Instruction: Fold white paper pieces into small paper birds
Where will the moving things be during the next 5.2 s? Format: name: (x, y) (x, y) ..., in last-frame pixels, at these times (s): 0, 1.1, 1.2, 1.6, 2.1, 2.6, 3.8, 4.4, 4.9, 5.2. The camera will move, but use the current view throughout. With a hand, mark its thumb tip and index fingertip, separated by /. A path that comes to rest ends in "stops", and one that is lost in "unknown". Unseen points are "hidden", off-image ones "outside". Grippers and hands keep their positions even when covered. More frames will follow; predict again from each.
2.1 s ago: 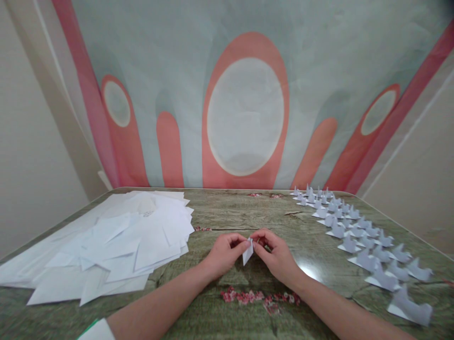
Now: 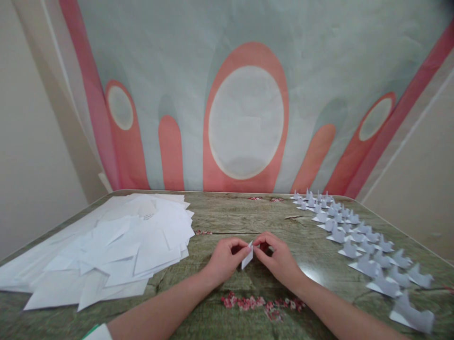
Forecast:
left hand: (251, 249)/(252, 253) (251, 251)/(252, 255) (251, 251)/(252, 255) (249, 249)/(253, 252) (253, 250)/(252, 250) (251, 248)/(249, 246) (251, 246)/(248, 238) (252, 248)/(251, 245) (254, 251)/(248, 244) (249, 244)/(244, 238)

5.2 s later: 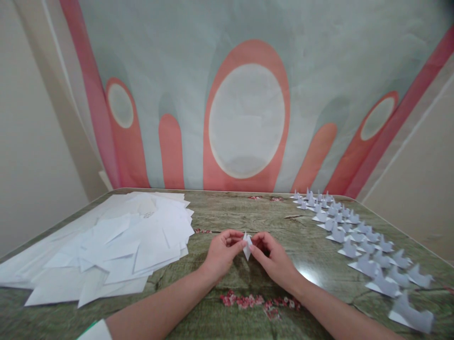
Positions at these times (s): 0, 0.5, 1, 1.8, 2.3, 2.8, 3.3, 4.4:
left hand: (248, 243)/(243, 237) (247, 252)/(253, 242) (250, 250)/(253, 242) (249, 246)/(248, 245) (250, 246)/(246, 247) (251, 245)/(246, 248) (250, 244)/(241, 243) (251, 248)/(244, 236)
right hand: (253, 246)/(253, 245) (255, 242)/(259, 245) (255, 243)/(253, 243) (254, 245)/(251, 248) (251, 245)/(253, 250) (252, 244)/(257, 246) (252, 244)/(255, 254) (249, 252)/(252, 262)

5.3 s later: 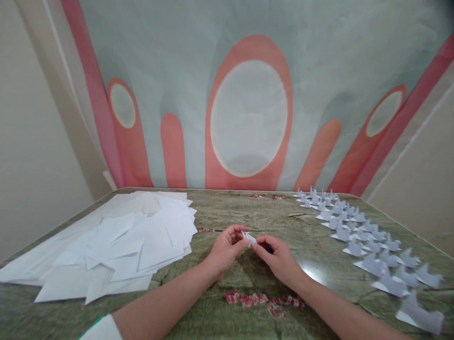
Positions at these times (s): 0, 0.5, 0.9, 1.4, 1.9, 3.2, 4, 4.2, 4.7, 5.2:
left hand: (251, 241)/(247, 231) (250, 250)/(254, 243) (250, 251)/(252, 248) (250, 257)/(252, 258) (251, 250)/(251, 252) (252, 252)/(251, 240) (254, 271)/(254, 254) (256, 274)/(254, 254) stops
right hand: (254, 246)/(254, 249) (260, 249)/(255, 251) (260, 251)/(256, 252) (257, 255)/(255, 257) (258, 248)/(255, 252) (254, 245)/(256, 249) (254, 246)/(255, 248) (254, 246)/(255, 248) (261, 245)/(255, 245) (264, 261)/(257, 257)

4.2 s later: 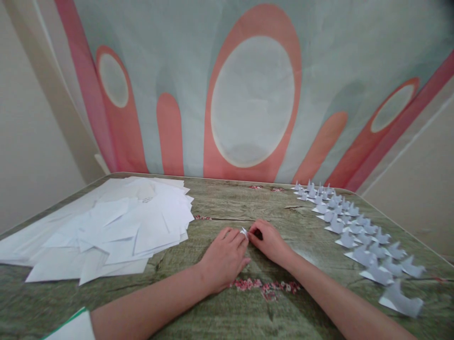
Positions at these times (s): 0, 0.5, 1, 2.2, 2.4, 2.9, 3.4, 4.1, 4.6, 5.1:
folded white paper bird: (244, 232) (246, 234) (247, 234) (247, 232) (246, 233) (243, 237) (241, 241) (241, 243) stops
left hand: (251, 262)/(250, 243) (251, 264)/(252, 241) (252, 264)/(251, 241) (247, 250)/(250, 246) (241, 241)/(242, 238) (241, 241)/(242, 235) (238, 233)/(240, 234) (243, 246)/(242, 242) (242, 243)/(242, 245) (245, 243)/(246, 247)
right hand: (250, 234)/(251, 237) (258, 235)/(251, 234) (259, 249)/(252, 246) (253, 238)/(251, 233) (252, 238)/(251, 234) (250, 244)/(247, 240) (247, 241)/(246, 242) (247, 244)/(246, 245) (246, 242)/(243, 241) (247, 240)/(245, 245)

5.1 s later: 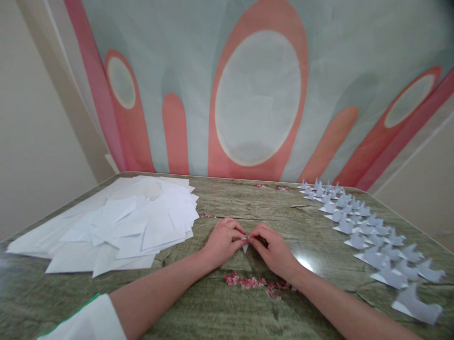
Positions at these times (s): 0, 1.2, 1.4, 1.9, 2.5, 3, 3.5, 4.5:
folded white paper bird: (245, 243) (246, 240) (246, 239) (248, 239) (249, 236) (250, 237) (253, 238) (256, 231)
left hand: (249, 241)/(250, 245) (247, 237)/(248, 244) (247, 237)/(248, 242) (248, 237)/(248, 240) (248, 233)/(249, 239) (247, 234)/(246, 235) (247, 244)/(247, 235) (241, 237)/(251, 233)
right hand: (251, 238)/(249, 242) (250, 238)/(250, 240) (251, 238)/(249, 242) (254, 236)/(254, 240) (254, 234)/(253, 236) (255, 234)/(255, 237) (264, 237)/(264, 236) (261, 232)/(263, 236)

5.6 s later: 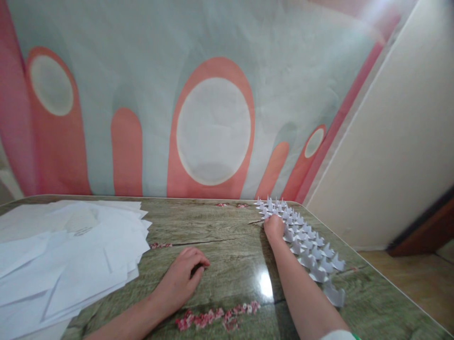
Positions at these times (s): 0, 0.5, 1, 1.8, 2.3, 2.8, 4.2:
small white paper square: hidden hidden hidden (136, 250) (159, 248) (211, 261) (208, 282)
left hand: (202, 267)/(209, 269) (200, 268)/(208, 269) (187, 278)/(194, 276) (135, 258)/(135, 248) (146, 254)/(160, 243) (204, 259)/(205, 265) (197, 286)/(202, 283)

